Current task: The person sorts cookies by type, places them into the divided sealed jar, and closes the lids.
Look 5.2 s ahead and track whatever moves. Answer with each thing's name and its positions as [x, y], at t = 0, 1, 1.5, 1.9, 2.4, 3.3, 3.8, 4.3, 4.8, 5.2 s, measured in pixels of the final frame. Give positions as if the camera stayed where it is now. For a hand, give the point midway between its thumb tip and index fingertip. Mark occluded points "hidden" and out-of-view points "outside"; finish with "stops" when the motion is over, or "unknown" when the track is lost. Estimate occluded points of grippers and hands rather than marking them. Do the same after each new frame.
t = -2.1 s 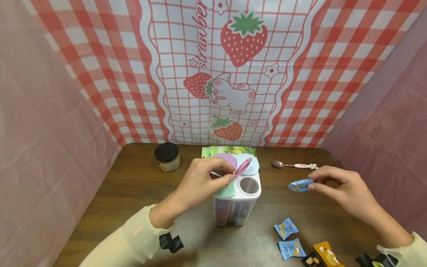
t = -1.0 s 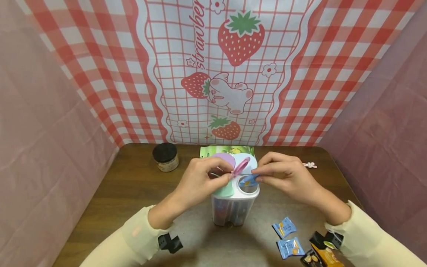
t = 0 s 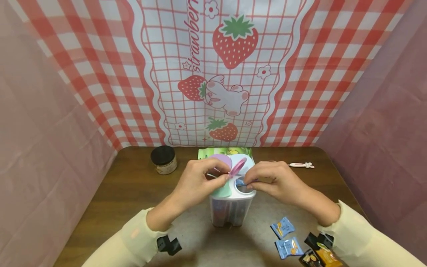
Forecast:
orange cookie packet: [328, 257] [328, 257] [328, 257] [328, 257] [328, 257] [321, 250] [322, 251] [323, 249] [315, 220] [297, 191]
right hand: [246, 185] [251, 187] [285, 188] [311, 205] [322, 229] [319, 242] [319, 244] [323, 243] [320, 213] [306, 186]

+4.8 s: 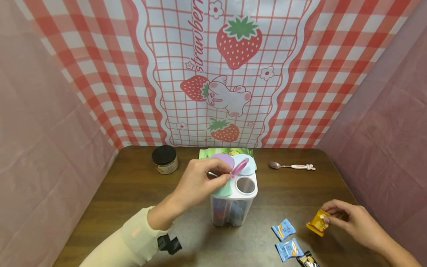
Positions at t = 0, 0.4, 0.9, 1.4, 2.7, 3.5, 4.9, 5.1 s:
orange cookie packet: [319, 222] [303, 194] [275, 173] [252, 178] hidden hidden hidden hidden
right hand: [322, 216] [308, 188] [283, 169] [259, 174] [250, 191] [274, 188] [285, 224] [285, 225]

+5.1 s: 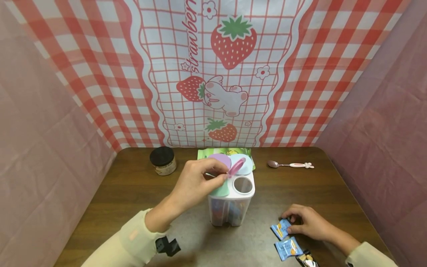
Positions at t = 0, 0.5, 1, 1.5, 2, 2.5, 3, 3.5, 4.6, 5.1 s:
blue cookie packet: [282, 228] [283, 228] [280, 219] [276, 191] [268, 174] [253, 174] [245, 183] [242, 182] hidden hidden
right hand: [283, 224] [284, 224] [286, 217] [282, 188] [275, 168] [261, 169] [248, 175] [244, 181] [253, 186] [286, 200]

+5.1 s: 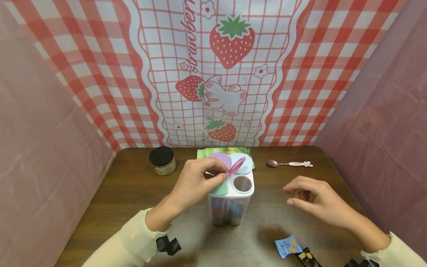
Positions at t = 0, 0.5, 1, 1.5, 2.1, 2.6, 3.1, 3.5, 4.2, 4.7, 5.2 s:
black cookie packet: [308, 258] [308, 258] [308, 258] [306, 257] [309, 253] [310, 253] [308, 237] [301, 206] [263, 173] [241, 173] [239, 176]
right hand: [285, 198] [305, 231] [312, 249] [309, 252] [310, 249] [311, 250] [311, 233] [305, 204] [271, 171] [252, 173] [248, 177]

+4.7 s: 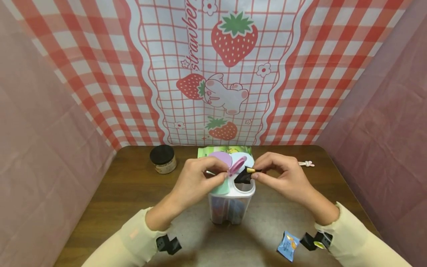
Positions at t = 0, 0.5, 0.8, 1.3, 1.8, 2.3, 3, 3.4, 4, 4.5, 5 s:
right hand: [254, 174] [250, 177] [247, 182] [248, 188] [263, 184] [287, 205] [294, 235] [292, 240] [290, 240] [287, 238] [289, 242]

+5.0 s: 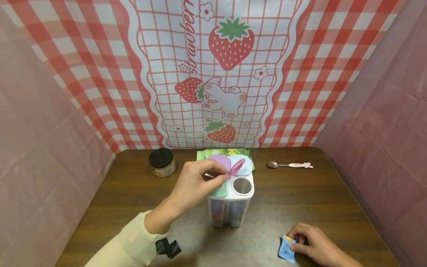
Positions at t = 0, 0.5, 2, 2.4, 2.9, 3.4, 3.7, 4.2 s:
blue cookie packet: [288, 249] [284, 231] [243, 177] [242, 184] [240, 185] [241, 186] [239, 185] hidden
right hand: [288, 244] [289, 227] [253, 174] [245, 182] [246, 188] [248, 171] [243, 190] [244, 182]

